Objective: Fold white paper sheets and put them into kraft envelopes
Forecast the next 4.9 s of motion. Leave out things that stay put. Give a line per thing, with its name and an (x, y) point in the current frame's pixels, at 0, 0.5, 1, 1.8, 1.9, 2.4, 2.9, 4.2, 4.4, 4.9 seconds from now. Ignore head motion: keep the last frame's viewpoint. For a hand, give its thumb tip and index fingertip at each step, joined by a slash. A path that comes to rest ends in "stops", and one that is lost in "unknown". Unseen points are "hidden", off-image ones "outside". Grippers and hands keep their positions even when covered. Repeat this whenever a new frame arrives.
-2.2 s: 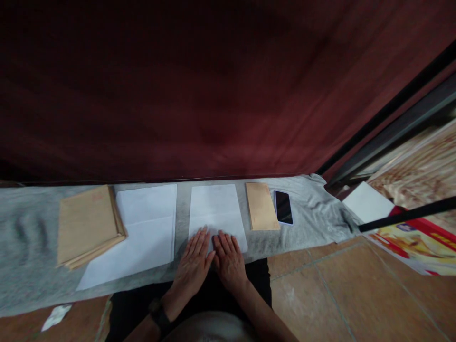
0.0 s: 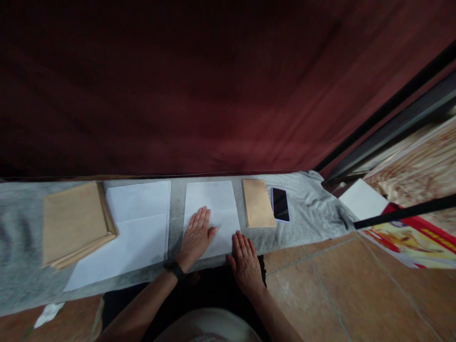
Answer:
white paper sheet: (212, 216) (212, 216) (212, 216) (207, 228) (207, 227) (208, 220) (207, 212) stops
left hand: (216, 228)/(210, 211) (205, 258)/(211, 240) (195, 259)/(209, 243) (175, 264)/(185, 257) (177, 260)/(184, 256) (179, 235)/(179, 238) (181, 219)/(179, 226) (185, 206)/(183, 211) (185, 206)/(182, 211) (212, 209)/(211, 199)
right hand: (231, 257)/(234, 237) (233, 256)/(233, 237) (223, 260)/(214, 245) (238, 260)/(226, 254) (237, 258)/(227, 252) (234, 230)/(232, 233) (230, 217)/(231, 218) (220, 207)/(222, 197) (214, 212)/(217, 201) (215, 213)/(216, 201)

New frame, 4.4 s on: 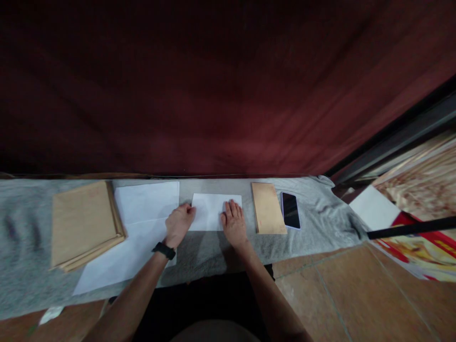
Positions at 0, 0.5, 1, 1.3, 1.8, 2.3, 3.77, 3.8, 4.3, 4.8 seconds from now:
left hand: (193, 209)/(190, 214) (222, 212)/(220, 202) (214, 213)/(217, 199) (213, 213)/(217, 200) (208, 208)/(203, 196) (205, 214)/(198, 201) unknown
right hand: (223, 215)/(226, 204) (224, 217)/(225, 204) (216, 210)/(218, 199) (212, 207)/(213, 197) (224, 210)/(230, 198) (227, 211)/(234, 199) (228, 211)/(236, 199) (228, 211)/(236, 199) (220, 213)/(225, 201) (227, 217)/(233, 204)

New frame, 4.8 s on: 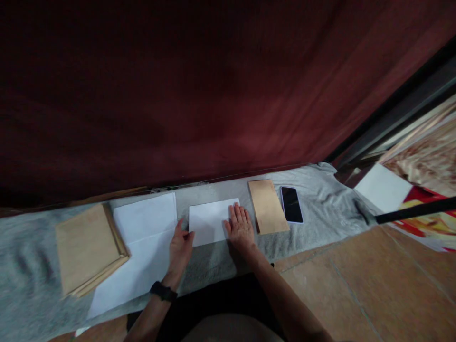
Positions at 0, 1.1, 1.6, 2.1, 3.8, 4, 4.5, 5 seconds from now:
left hand: (192, 231)/(183, 219) (208, 226)/(198, 213) (206, 232)/(197, 218) (195, 236)/(190, 230) (196, 236)/(193, 221) (193, 236)/(187, 221) (214, 234)/(214, 219) (213, 226)/(211, 212)
right hand: (226, 222)/(231, 207) (220, 227)/(222, 212) (227, 232)/(233, 215) (228, 233)/(234, 216) (230, 238)/(227, 224) (223, 232)/(222, 218) (219, 226)/(218, 214) (218, 221)/(222, 207)

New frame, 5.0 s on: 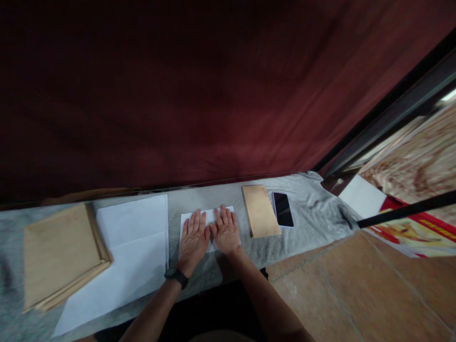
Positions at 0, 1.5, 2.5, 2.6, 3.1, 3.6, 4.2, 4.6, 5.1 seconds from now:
white paper sheet: (208, 231) (207, 231) (209, 231) (209, 231) (210, 230) (211, 225) (210, 242) stops
left hand: (206, 230)/(205, 215) (220, 248)/(218, 231) (222, 251)/(217, 232) (221, 250)/(216, 232) (216, 224)/(210, 210) (203, 250)/(198, 232) (178, 236)/(182, 227) (232, 244)/(238, 233) (197, 248)/(202, 234)
right hand: (211, 225)/(216, 211) (230, 240)/(233, 226) (232, 238)/(228, 236) (233, 237)/(229, 236) (232, 237)/(232, 238) (237, 233)/(234, 233) (221, 273)/(208, 263) (227, 276)/(211, 262) (228, 274)/(213, 261)

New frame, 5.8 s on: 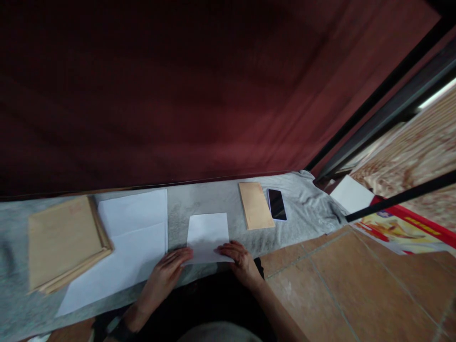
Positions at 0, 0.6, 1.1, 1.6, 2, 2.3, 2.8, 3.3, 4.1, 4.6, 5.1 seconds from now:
white paper sheet: (208, 238) (208, 231) (207, 233) (208, 231) (208, 230) stops
left hand: (185, 264)/(193, 258) (189, 241)/(189, 242) (188, 245)/(189, 247) (188, 235)/(188, 239) (190, 231)/(188, 235) (191, 231)/(189, 235) (191, 230)/(189, 234) (190, 230)/(189, 232) (210, 236)/(206, 220) (206, 237)/(199, 220) (201, 238)/(199, 221)
right hand: (229, 262)/(216, 252) (228, 234)/(225, 238) (229, 238)/(227, 244) (228, 232)/(228, 236) (228, 230)/(228, 235) (228, 229)/(229, 225) (206, 240)/(212, 223) (207, 238)/(212, 222) (216, 238)/(220, 223) (227, 237)/(229, 224) (203, 243)/(205, 227)

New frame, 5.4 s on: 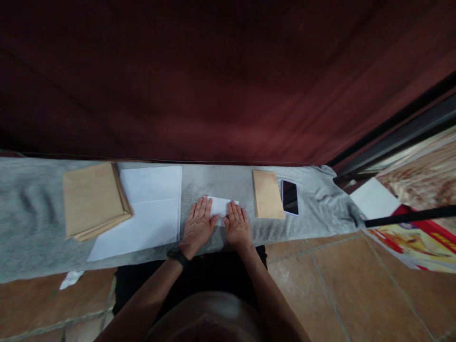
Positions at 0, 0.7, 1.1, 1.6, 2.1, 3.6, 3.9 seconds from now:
left hand: (215, 216)/(210, 201) (228, 223)/(223, 206) (214, 221)/(209, 204) (213, 222)/(209, 205) (207, 216)/(204, 203) (207, 212)/(206, 201) (230, 211)/(230, 197)
right hand: (226, 219)/(228, 205) (231, 219)/(231, 205) (230, 219)/(233, 205) (221, 229)/(222, 214) (220, 230)/(225, 213) (220, 217)/(220, 202) (220, 220)/(220, 206)

